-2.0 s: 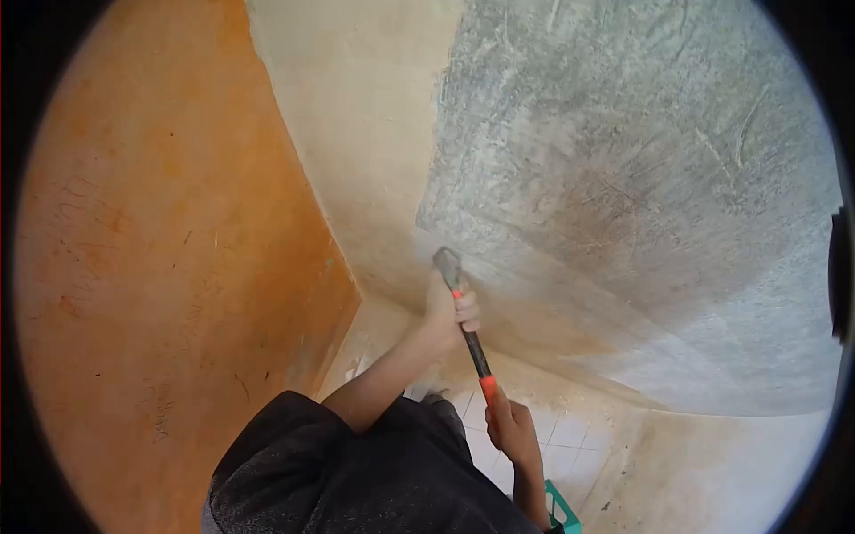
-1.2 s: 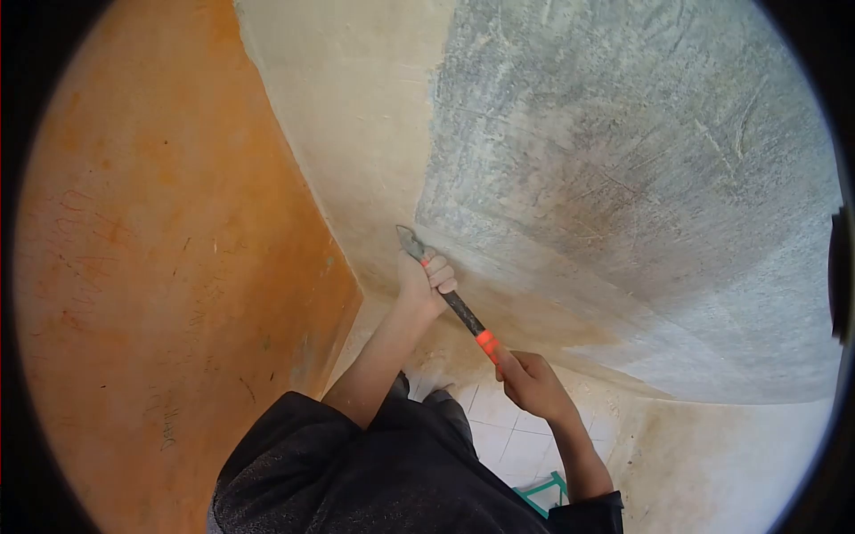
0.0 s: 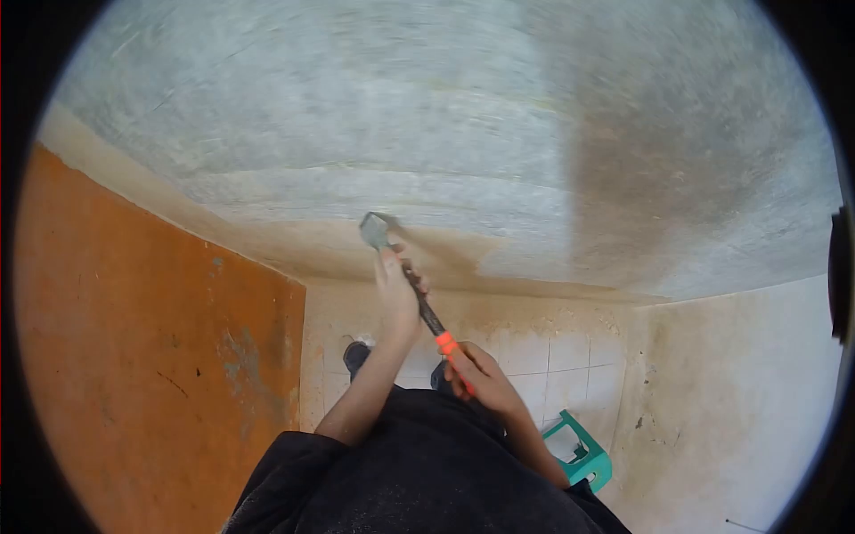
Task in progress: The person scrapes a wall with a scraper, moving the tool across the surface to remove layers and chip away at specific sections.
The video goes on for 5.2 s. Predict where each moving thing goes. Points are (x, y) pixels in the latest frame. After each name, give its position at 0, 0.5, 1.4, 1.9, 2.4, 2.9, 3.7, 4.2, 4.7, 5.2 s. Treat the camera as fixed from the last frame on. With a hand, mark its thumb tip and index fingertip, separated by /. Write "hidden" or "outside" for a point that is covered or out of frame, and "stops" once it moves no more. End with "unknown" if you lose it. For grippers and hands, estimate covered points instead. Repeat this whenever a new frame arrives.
scraper with orange and black handle: (423, 307) (499, 240) (489, 267) (475, 280) (477, 290) (479, 291) (453, 296) (449, 295) (462, 306) (456, 310)
left hand: (385, 250)/(404, 251) (490, 183)/(492, 193) (467, 211)/(474, 226) (453, 220)/(459, 234) (455, 230)/(459, 247) (450, 235)/(458, 254) (418, 237)/(431, 257) (417, 242)/(425, 248) (438, 247)/(442, 263) (434, 248)/(438, 266)
right hand: (457, 352)/(445, 355) (513, 279)/(501, 297) (507, 296)/(508, 319) (494, 310)/(497, 333) (496, 317)/(495, 339) (507, 322)/(505, 341) (488, 331)/(489, 352) (483, 326)/(487, 347) (487, 335)/(488, 358) (483, 343)/(485, 368)

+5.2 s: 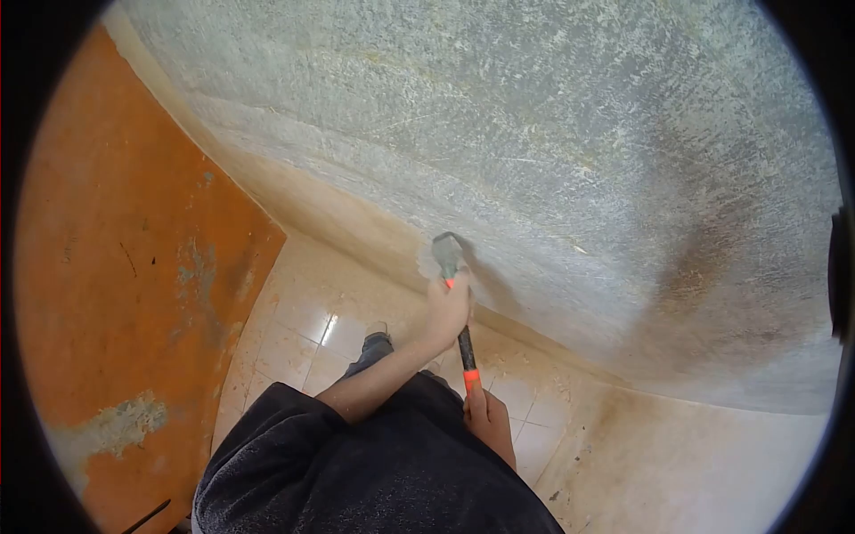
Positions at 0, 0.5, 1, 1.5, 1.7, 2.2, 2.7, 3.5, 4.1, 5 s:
scraper with orange and black handle: (464, 339) (455, 331) (448, 320) (466, 332) (440, 309) (445, 319) (436, 315) (461, 326) (450, 330) (454, 323)
left hand: (466, 265)/(464, 286) (456, 261)/(452, 278) (445, 249)/(442, 269) (465, 262)/(462, 285) (427, 238)/(428, 260) (438, 245)/(436, 269) (434, 246)/(430, 264) (470, 262)/(456, 271) (427, 250)/(452, 274) (430, 249)/(454, 271)
right hand: (477, 385)/(467, 411) (473, 379)/(464, 406) (472, 369)/(465, 396) (479, 377)/(472, 403) (467, 359)/(460, 382) (463, 369)/(456, 393) (453, 367)/(445, 394) (478, 376)/(476, 352) (453, 377)/(461, 352) (466, 371)/(470, 350)

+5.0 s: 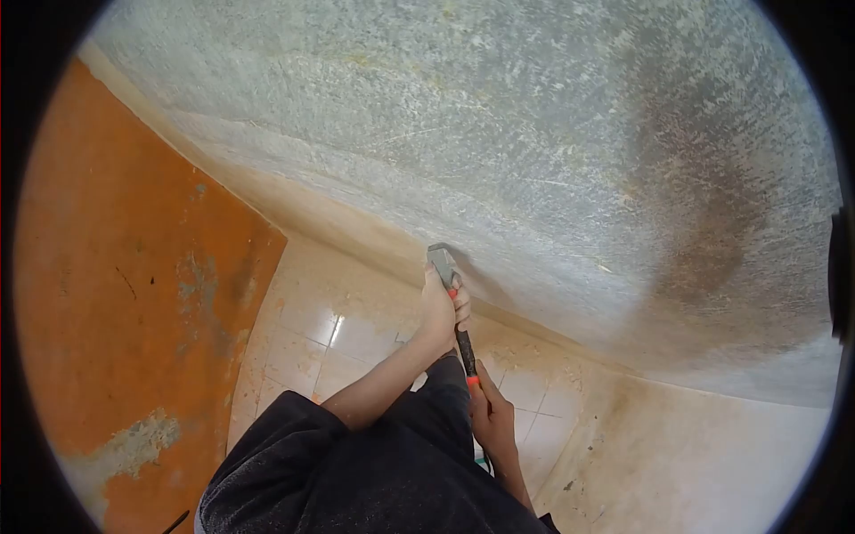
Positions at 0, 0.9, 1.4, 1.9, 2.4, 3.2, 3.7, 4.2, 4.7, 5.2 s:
scraper with orange and black handle: (464, 343) (464, 339) (473, 343) (452, 332) (458, 330) (444, 320) (430, 312) (431, 313) (419, 310) (417, 308)
left hand: (435, 267)/(461, 290) (428, 258)/(454, 280) (445, 264)/(467, 286) (419, 246)/(441, 270) (416, 245)/(439, 266) (407, 238)/(428, 258) (391, 227)/(413, 250) (394, 228)/(418, 251) (386, 223)/(402, 244) (378, 223)/(399, 246)
right hand: (478, 391)/(481, 368) (481, 385)/(484, 362) (482, 385)/(485, 363) (467, 380)/(468, 355) (470, 377)/(472, 353) (462, 380)/(464, 352) (452, 364)/(451, 340) (449, 374)/(451, 347) (443, 361)/(444, 333) (435, 363)/(436, 338)

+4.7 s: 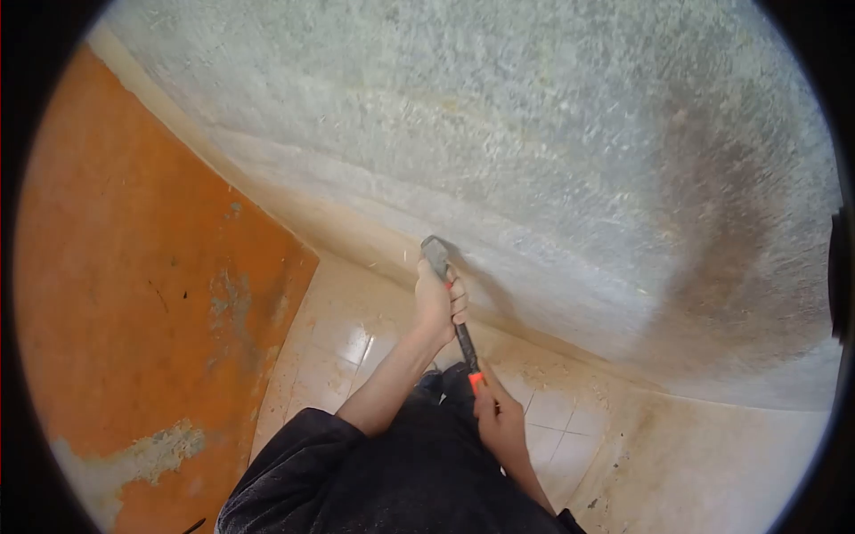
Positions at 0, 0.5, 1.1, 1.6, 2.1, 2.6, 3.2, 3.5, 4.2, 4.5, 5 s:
scraper with orange and black handle: (464, 339) (461, 338) (463, 343) (472, 347) (447, 325) (484, 347) (460, 337) (462, 339) (466, 342) (472, 342) (452, 329)
left hand: (431, 257)/(448, 277) (423, 257)/(443, 279) (430, 262)/(457, 288) (430, 258)/(456, 284) (410, 250)/(429, 270) (446, 266)/(467, 289) (412, 256)/(440, 282) (425, 256)/(450, 286) (434, 256)/(450, 281) (439, 254)/(458, 285) (417, 246)/(435, 273)
right hand: (485, 387)/(486, 360) (479, 389)/(478, 365) (477, 399)/(468, 420) (486, 397)/(485, 420) (470, 375)/(473, 394) (495, 397)/(497, 415) (473, 392)/(477, 407) (476, 399)/(481, 415) (483, 397)/(481, 417) (491, 403)/(490, 417) (479, 392)/(482, 406)

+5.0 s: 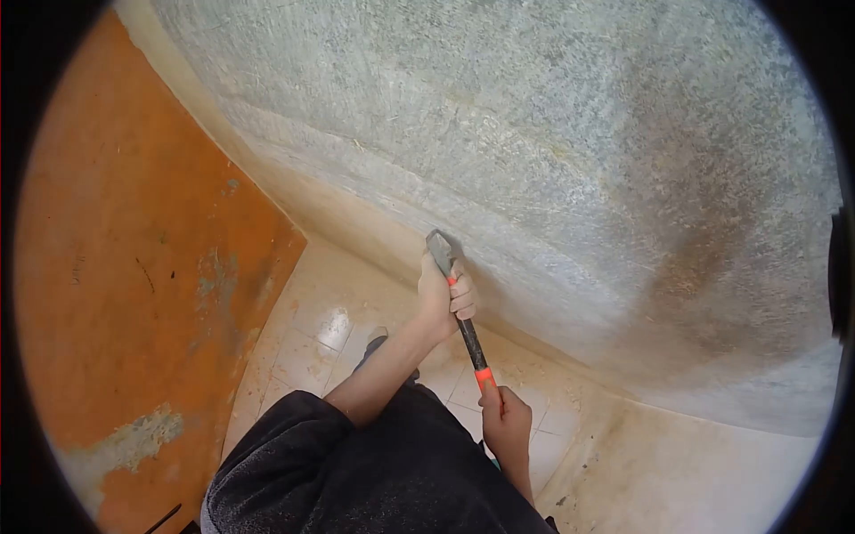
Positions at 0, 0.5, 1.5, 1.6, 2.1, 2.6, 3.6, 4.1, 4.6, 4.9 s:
scraper with orange and black handle: (468, 332) (483, 342) (436, 331) (445, 334) (444, 328) (433, 325) (396, 299) (406, 310) (369, 277) (374, 289)
left hand: (438, 248)/(457, 277) (450, 253)/(465, 282) (422, 243)/(432, 271) (428, 248)/(439, 275) (426, 246)/(443, 275) (413, 238)/(427, 266) (374, 217)/(385, 241) (387, 223)/(397, 248) (356, 203)/(359, 222) (362, 215)/(366, 231)
right hand: (490, 393)/(489, 406) (498, 401)/(494, 413) (448, 384)/(442, 405) (461, 389)/(453, 407) (464, 379)/(457, 395) (448, 382)/(441, 395) (415, 359)/(410, 366) (421, 366)/(415, 372) (389, 329)/(392, 336) (389, 349)/(384, 354)

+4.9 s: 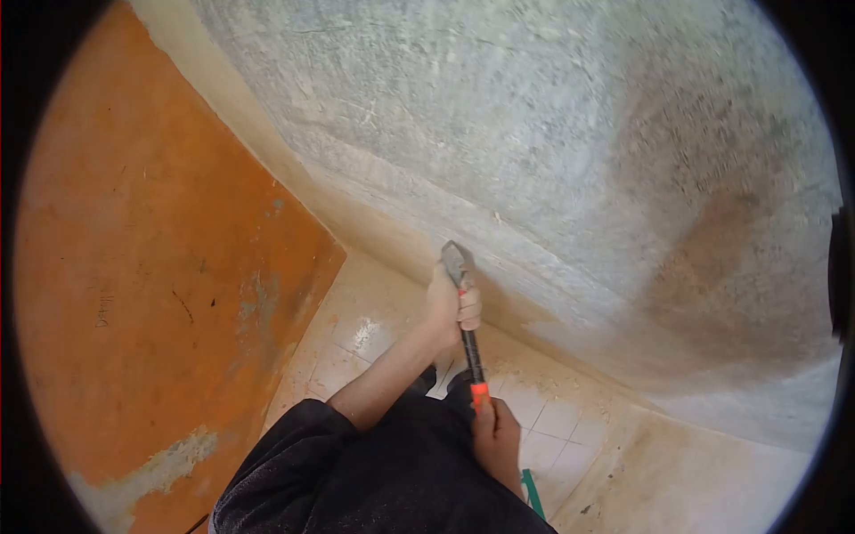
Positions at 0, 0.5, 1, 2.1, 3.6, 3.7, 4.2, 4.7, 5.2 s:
scraper with orange and black handle: (470, 346) (455, 332) (466, 336) (442, 328) (424, 324) (433, 329) (404, 308) (412, 319) (393, 298)
left hand: (454, 266)/(463, 287) (432, 252)/(442, 273) (442, 255)/(450, 275) (420, 243)/(433, 270) (403, 232)/(415, 257) (412, 238)/(421, 264) (384, 223)/(394, 247) (402, 233)/(405, 258) (379, 223)/(385, 243)
right hand: (485, 404)/(476, 406) (479, 384)/(474, 387) (489, 398)/(477, 406) (456, 387)/(451, 407) (436, 381)/(433, 400) (441, 385)/(435, 403) (416, 364)/(417, 384) (421, 383)/(417, 401) (406, 353)/(411, 376)

